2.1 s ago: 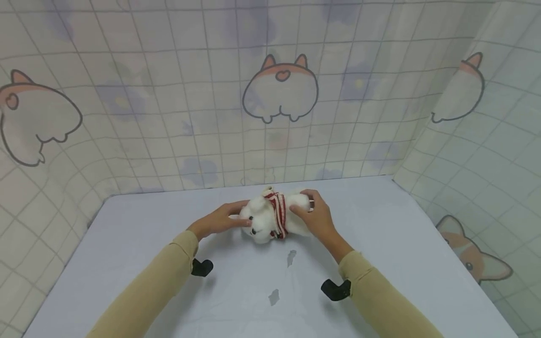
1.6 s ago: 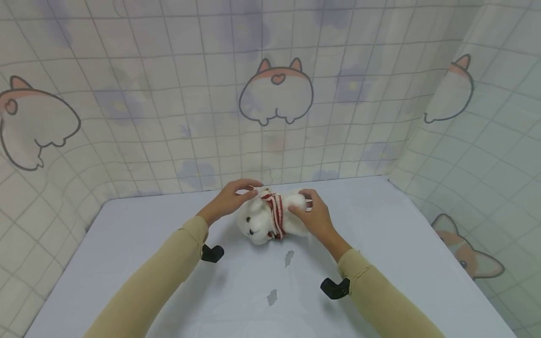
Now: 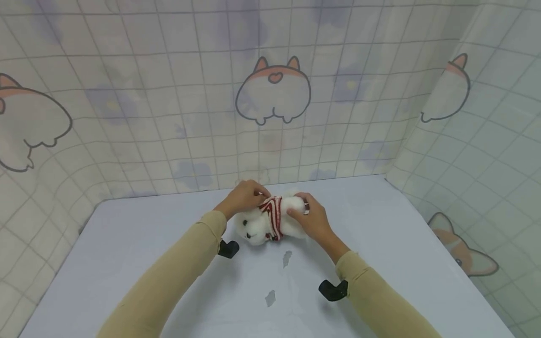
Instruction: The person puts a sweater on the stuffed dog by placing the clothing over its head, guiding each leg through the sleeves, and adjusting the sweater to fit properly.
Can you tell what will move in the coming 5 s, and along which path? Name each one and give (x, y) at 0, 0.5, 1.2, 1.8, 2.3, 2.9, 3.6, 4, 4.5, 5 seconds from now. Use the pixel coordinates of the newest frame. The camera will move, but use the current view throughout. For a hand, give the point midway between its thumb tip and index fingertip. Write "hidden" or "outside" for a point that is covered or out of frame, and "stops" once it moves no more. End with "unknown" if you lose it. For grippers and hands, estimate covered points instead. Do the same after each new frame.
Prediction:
red and white striped sweater: (273, 217) (273, 218) (274, 220) (278, 220) (281, 220) (281, 223) stops
left hand: (267, 197) (265, 199) (266, 206) (270, 211) (275, 209) (277, 209) (277, 208) (275, 200) (281, 200) (277, 206)
right hand: (290, 201) (291, 202) (289, 204) (290, 205) (286, 205) (277, 205) (285, 205) (282, 205) (285, 206) (289, 210)

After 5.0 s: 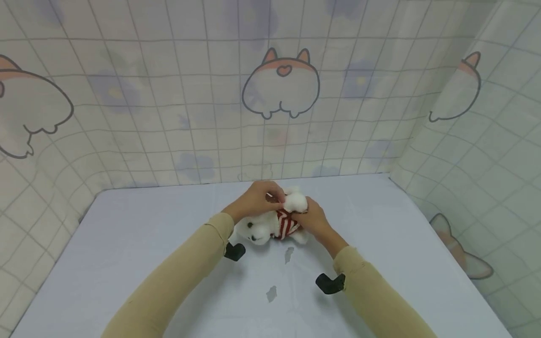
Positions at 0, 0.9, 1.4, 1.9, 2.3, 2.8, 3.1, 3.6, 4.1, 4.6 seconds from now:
white stuffed dog: (274, 222) (273, 220) (274, 219) (274, 219) (273, 219) (273, 218) (272, 217) (272, 216) (272, 205) (271, 200)
red and white striped sweater: (286, 223) (284, 221) (284, 219) (284, 217) (284, 217) (282, 215) (282, 215) (282, 214) (282, 208) (275, 206)
left hand: (282, 202) (273, 205) (282, 197) (283, 196) (277, 195) (263, 204) (257, 214) (257, 216) (254, 189) (261, 173)
right hand: (293, 207) (287, 204) (293, 202) (291, 201) (294, 195) (285, 193) (281, 195) (284, 197) (293, 191) (290, 198)

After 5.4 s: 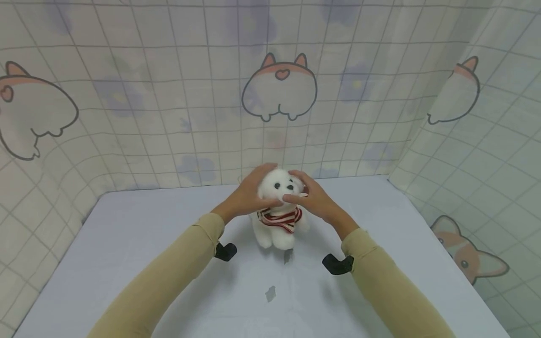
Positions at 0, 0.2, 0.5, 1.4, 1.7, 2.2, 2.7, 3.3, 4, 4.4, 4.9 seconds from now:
white stuffed dog: (279, 208) (282, 208) (283, 208) (291, 203) (293, 204) (293, 205) (284, 215) (279, 225) (277, 227) stops
red and white striped sweater: (280, 219) (283, 219) (285, 219) (291, 208) (292, 207) (290, 208) (280, 217) (272, 224) (271, 225) stops
left hand: (278, 183) (283, 181) (282, 181) (274, 207) (277, 210) (273, 204) (267, 200) (261, 200) (249, 199) (258, 210) (258, 210)
right hand: (285, 183) (284, 177) (285, 176) (307, 174) (309, 175) (311, 178) (297, 199) (292, 212) (292, 201) (292, 209) (285, 209)

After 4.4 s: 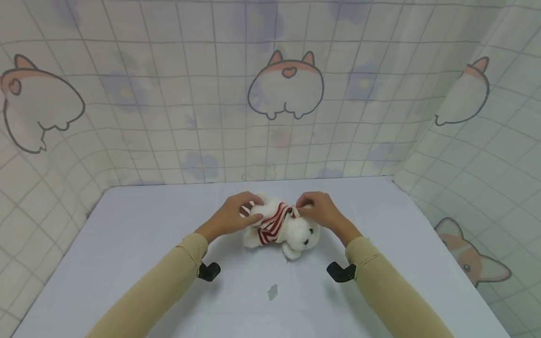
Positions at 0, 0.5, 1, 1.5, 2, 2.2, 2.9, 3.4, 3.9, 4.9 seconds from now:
left hand: (263, 209) (261, 209) (264, 207) (266, 208) (269, 205) (272, 204) (274, 205) (276, 206) (273, 209) (267, 213)
right hand: (296, 208) (289, 208) (282, 205) (284, 209) (280, 206) (280, 206) (282, 205) (283, 206) (281, 208) (280, 202)

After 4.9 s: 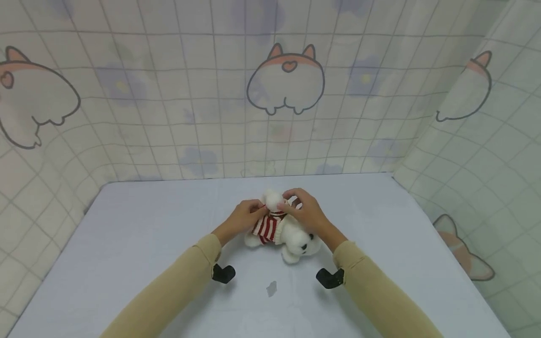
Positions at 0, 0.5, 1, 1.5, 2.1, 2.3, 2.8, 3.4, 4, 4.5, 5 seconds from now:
red and white striped sweater: (270, 226) (270, 227) (271, 229) (272, 227) (273, 227) (273, 227) (273, 227) (269, 226) (272, 225) (274, 221) (277, 214)
left hand: (267, 210) (267, 204) (286, 207) (280, 206) (282, 205) (282, 205) (282, 202) (264, 210) (266, 215) (261, 227) (257, 213)
right hand: (280, 199) (279, 211) (281, 210) (284, 213) (286, 216) (289, 217) (291, 217) (268, 199) (272, 198) (289, 210) (296, 219)

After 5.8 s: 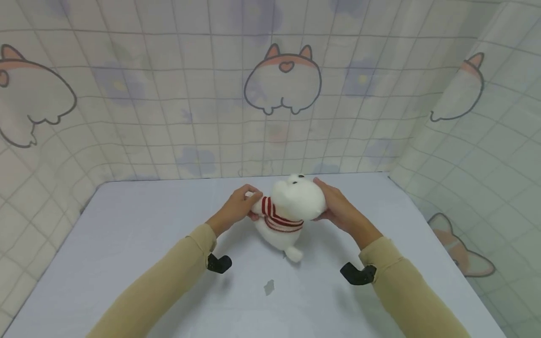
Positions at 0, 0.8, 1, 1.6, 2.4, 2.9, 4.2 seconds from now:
white stuffed dog: (286, 214) (276, 208) (277, 208) (276, 204) (278, 211) stops
left hand: (262, 194) (262, 198) (265, 197) (262, 193) (267, 219) (267, 221) (264, 233)
right hand: (307, 182) (292, 194) (289, 199) (287, 192) (287, 220) (285, 224) (289, 237)

